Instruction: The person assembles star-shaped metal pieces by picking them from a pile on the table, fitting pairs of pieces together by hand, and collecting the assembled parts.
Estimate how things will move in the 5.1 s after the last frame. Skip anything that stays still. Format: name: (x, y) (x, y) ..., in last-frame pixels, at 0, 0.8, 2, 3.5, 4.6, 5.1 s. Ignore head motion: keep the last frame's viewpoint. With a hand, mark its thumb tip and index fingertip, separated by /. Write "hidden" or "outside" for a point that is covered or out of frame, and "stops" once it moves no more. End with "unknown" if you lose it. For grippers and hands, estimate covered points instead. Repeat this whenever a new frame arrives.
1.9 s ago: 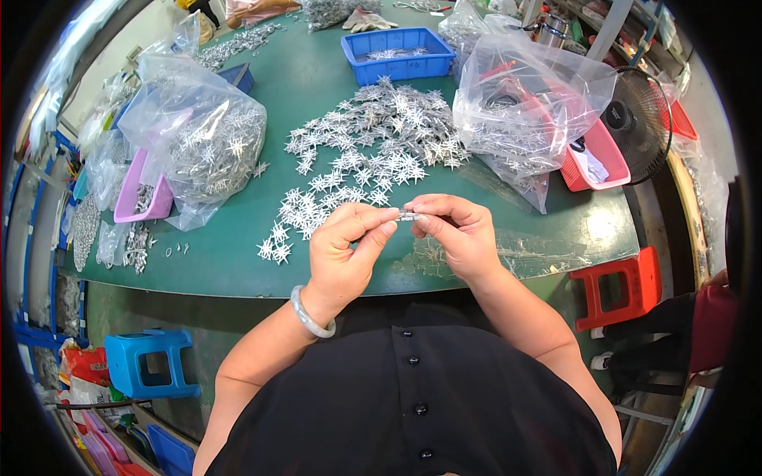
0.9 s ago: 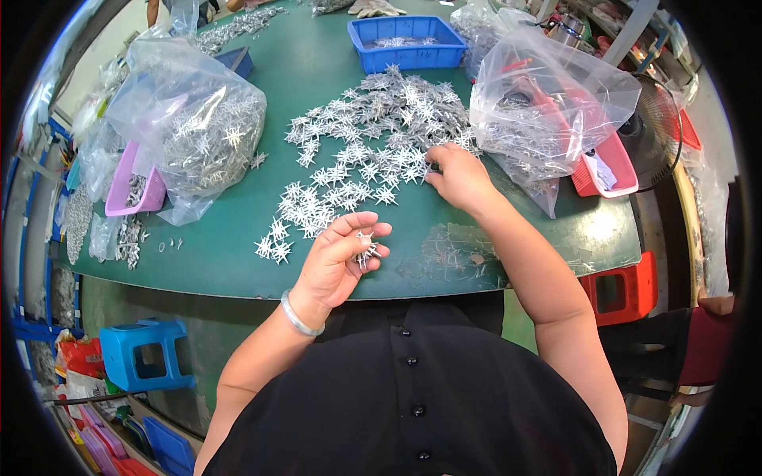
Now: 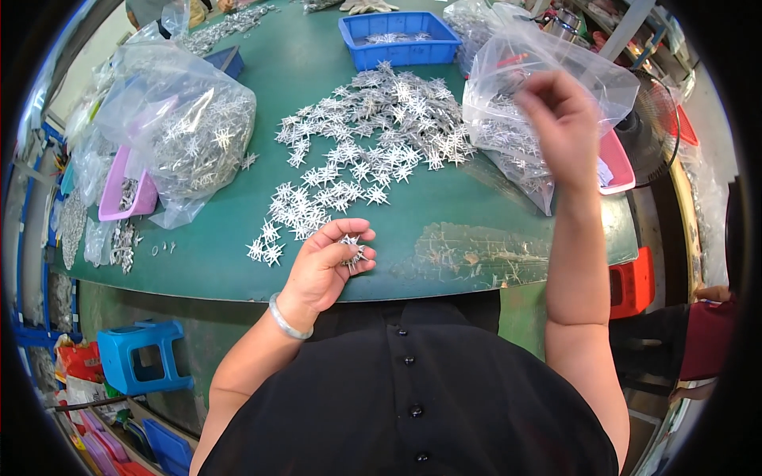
bunch of silver metal stars: (352, 251) (350, 259) (346, 237) (362, 248) (357, 255) (358, 246)
silver metal star piece: hidden hidden (408, 205) (389, 221) stops
left hand: (353, 247)/(363, 223) (354, 250)/(362, 232) (372, 231)/(374, 217) (368, 219)/(379, 216) (370, 228)/(376, 217) (381, 239)/(384, 219)
right hand: (519, 103)/(523, 89) (423, 178)/(422, 176) (422, 205)/(421, 207) (407, 222)/(395, 223) (406, 230)/(396, 222) (405, 229)/(405, 218)

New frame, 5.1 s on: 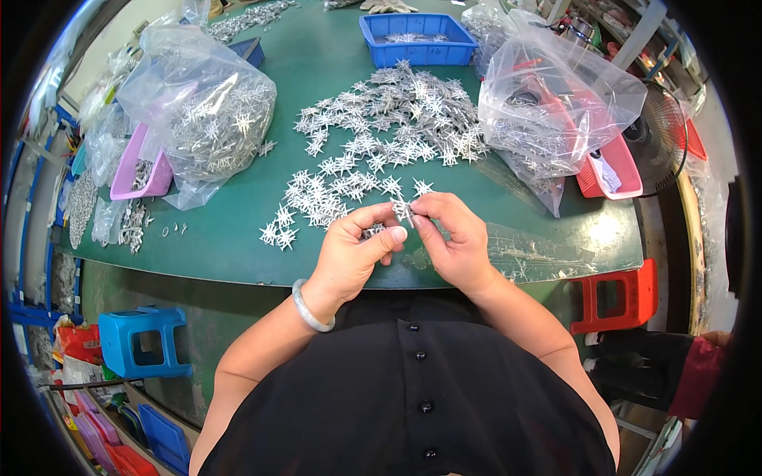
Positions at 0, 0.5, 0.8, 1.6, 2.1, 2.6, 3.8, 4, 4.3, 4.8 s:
bunch of silver metal stars: (373, 233) (373, 234) (360, 240) (363, 234) (353, 231) (357, 231) (366, 270) (324, 236) (344, 231) (355, 239)
silver metal star piece: hidden hidden hidden hidden (393, 170) (388, 219) hidden hidden hidden hidden
left hand: (396, 227)/(399, 208) (393, 228)/(400, 213) (356, 215)/(369, 218) (366, 222)/(374, 200) (364, 211)/(366, 202) (380, 227)/(380, 218) (361, 236)/(382, 232) (327, 222)/(338, 204) (328, 189)/(363, 201) (341, 195)/(373, 213)
right hand: (419, 219)/(420, 207) (411, 226)/(415, 213) (399, 192)/(403, 175) (387, 147)/(395, 143) (402, 165)/(391, 161) (402, 226)/(397, 213) (400, 269)/(385, 257) (411, 249)/(402, 237) (393, 241)/(389, 216) (379, 248)/(378, 222)

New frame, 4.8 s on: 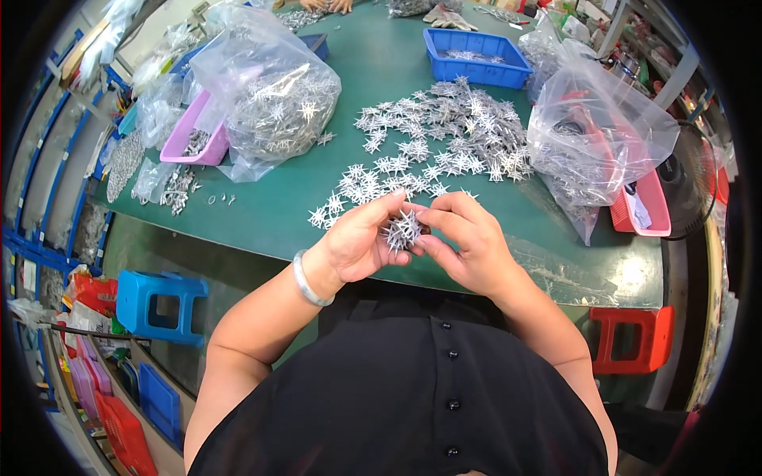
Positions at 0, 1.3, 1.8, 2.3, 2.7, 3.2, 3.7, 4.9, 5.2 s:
bunch of silver metal stars: (402, 231) (377, 227) (295, 146) (232, 54) hidden hidden hidden hidden hidden
silver metal star piece: hidden hidden hidden hidden hidden hidden (416, 214) (421, 228) (423, 229)
left hand: (395, 189)/(423, 211) (375, 191)/(391, 209) (281, 128)/(293, 119) (251, 30)/(253, 30) (212, 30)/(210, 26) (346, 201)/(350, 191) (404, 215)/(407, 209) (410, 228)/(413, 224) (412, 228)/(418, 222)
right hand: (424, 243)/(427, 218) (397, 230)/(392, 209) (415, 227)/(416, 205) (427, 225)/(427, 208) (439, 202)/(438, 188) (426, 198)/(426, 183) (436, 230)/(427, 219) (435, 235)/(434, 232) (438, 238)/(438, 232)

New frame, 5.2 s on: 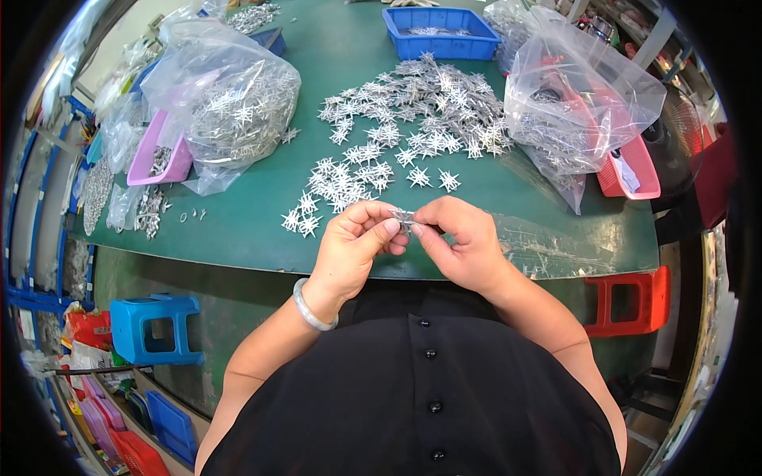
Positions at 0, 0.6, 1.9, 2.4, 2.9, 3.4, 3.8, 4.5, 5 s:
silver metal star piece: hidden hidden (415, 147) (407, 198) (413, 206) (424, 210) (430, 223) (402, 218) (395, 217)
left hand: (392, 220)/(397, 212) (395, 218)/(401, 201) (371, 229)/(378, 217) (391, 202)/(399, 198) (396, 211)/(401, 203) (406, 218)/(410, 207) (405, 228)/(417, 221) (396, 220)/(399, 212) (387, 219)/(390, 210)
right hand: (420, 227)/(420, 221) (437, 217)/(437, 208) (425, 165)/(425, 149) (417, 213)/(420, 198) (421, 217)/(418, 206) (426, 220)/(419, 210) (437, 216)/(434, 205) (440, 203)/(441, 192) (425, 189)/(427, 170)

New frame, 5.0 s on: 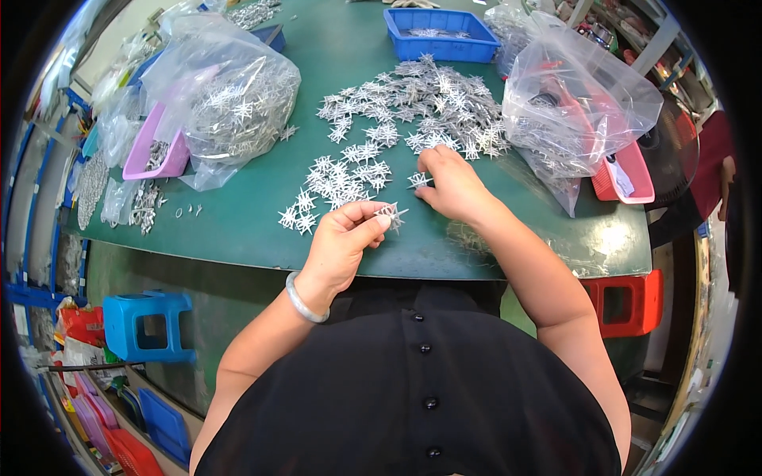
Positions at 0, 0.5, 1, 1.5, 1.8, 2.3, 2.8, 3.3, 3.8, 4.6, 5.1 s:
silver metal star piece: (419, 181) (422, 215) (427, 218) (427, 214) (429, 212) (429, 210) (457, 205) (474, 212) (482, 220) (498, 224) (498, 200)
silver metal star piece: (392, 217) (397, 218) (399, 221) (395, 220) (394, 217) (399, 212) (415, 198) (437, 181) (449, 178) (429, 92) hidden
left hand: (384, 219)/(388, 209) (385, 217)/(392, 209) (386, 217)/(393, 213) (381, 212)/(394, 211) (375, 208)/(390, 208) (374, 198)/(396, 203) (389, 183)/(415, 191) (414, 167)/(436, 171) (427, 167)/(441, 164) (416, 72)/(424, 80) (443, 114)/(450, 124)
right hand: (422, 189)/(424, 171) (421, 218)/(422, 202) (427, 225)/(422, 195) (430, 223)/(429, 202) (433, 220)/(431, 201) (440, 209)/(433, 198) (467, 198)/(457, 189) (480, 205)/(470, 196) (486, 214)/(477, 206) (498, 219)/(490, 212) (499, 205)/(496, 191)

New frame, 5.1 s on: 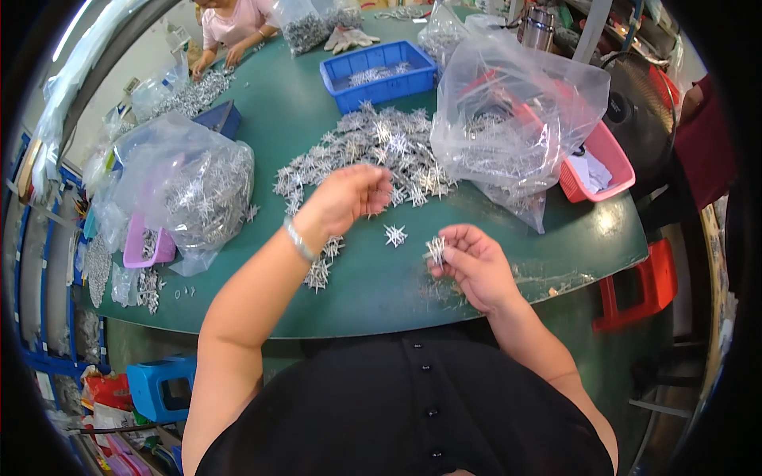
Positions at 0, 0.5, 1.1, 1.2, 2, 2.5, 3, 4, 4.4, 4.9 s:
silver metal star piece: (395, 236) (395, 236) (395, 236) (395, 236) (395, 236) (395, 236) (395, 236) (370, 264) (374, 280) (374, 273)
silver metal star piece: (437, 250) (388, 270) (379, 280) (380, 283) (380, 293) (377, 291) (361, 290) hidden hidden hidden
left hand: (376, 170)/(387, 176) (377, 274)/(377, 271) (365, 285)/(369, 282) (364, 288)/(369, 283) (361, 297)/(366, 290) (360, 296)/(364, 288) (349, 288)/(354, 282) (366, 282)/(366, 278) (361, 286)/(363, 289) (366, 290)/(368, 286)
right hand: (446, 249)/(441, 235) (400, 273)/(395, 255) (399, 286)/(392, 281) (401, 285)/(393, 282) (398, 291)/(392, 287) (395, 290)/(388, 291) (407, 248)/(414, 231) (379, 277)/(386, 272) (385, 283)/(382, 274) (388, 279)/(386, 278)

